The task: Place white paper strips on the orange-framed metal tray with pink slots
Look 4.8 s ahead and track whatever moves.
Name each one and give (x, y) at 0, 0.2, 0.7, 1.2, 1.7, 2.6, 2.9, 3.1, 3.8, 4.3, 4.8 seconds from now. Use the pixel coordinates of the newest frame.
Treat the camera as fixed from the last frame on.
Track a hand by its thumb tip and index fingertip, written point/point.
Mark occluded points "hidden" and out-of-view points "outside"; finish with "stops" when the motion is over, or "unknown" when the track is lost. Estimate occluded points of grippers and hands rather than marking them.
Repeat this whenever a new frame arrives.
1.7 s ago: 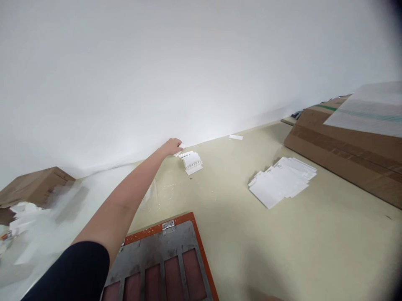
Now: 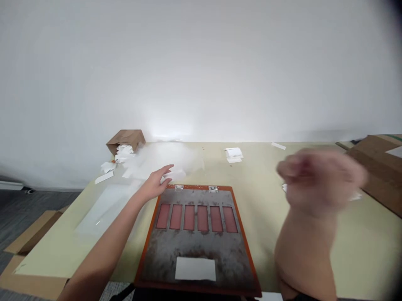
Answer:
small stack of white paper strips: (175, 176) (171, 181) (173, 189) (189, 189) (191, 189) (194, 193) (195, 195) (196, 194) (194, 191) (190, 195) (186, 195)
left hand: (171, 177)/(174, 166) (166, 185)/(171, 174) (169, 192)/(176, 182) (174, 195)/(178, 183) (175, 195)/(180, 184) (175, 193)/(177, 182) (175, 194)/(177, 184) (175, 194)/(176, 184) (186, 194)/(188, 182) (184, 197)/(186, 190) (180, 194)/(184, 189)
right hand: (281, 158)/(274, 169) (197, 177)/(197, 178) (180, 193)/(176, 183) (198, 190)/(196, 184) (197, 191)/(196, 186) (201, 193)/(201, 190) (199, 195)/(199, 191) (201, 194)/(200, 190) (198, 194)/(199, 191) (196, 196)/(197, 194) (194, 195)/(193, 194)

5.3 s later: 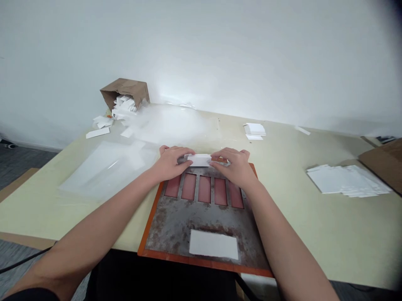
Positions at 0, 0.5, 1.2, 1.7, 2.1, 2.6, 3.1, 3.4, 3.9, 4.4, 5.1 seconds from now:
small stack of white paper strips: (200, 160) (198, 159) (199, 161) (189, 160) (189, 160) (189, 160) (189, 160) (189, 160) (189, 160) (189, 160) (194, 160)
white paper strip: hidden hidden (200, 150) (193, 170) (174, 184) stops
left hand: (191, 160)/(194, 156) (194, 163)/(194, 155) (194, 157)/(192, 147) (181, 143)/(187, 149) (181, 144)/(185, 151) (180, 143)/(185, 152) (179, 143)/(184, 151) (179, 143)/(185, 151) (179, 143)/(184, 152) (179, 144)/(184, 152) (192, 164)/(190, 156)
right hand: (212, 162)/(211, 159) (210, 165)/(207, 158) (209, 155)/(211, 154) (199, 161)/(200, 160) (178, 173)/(179, 172) (177, 172)/(178, 172) (178, 173)/(178, 172) (178, 174)/(178, 174) (179, 175)/(178, 174) (179, 177)/(179, 175) (207, 164)/(210, 162)

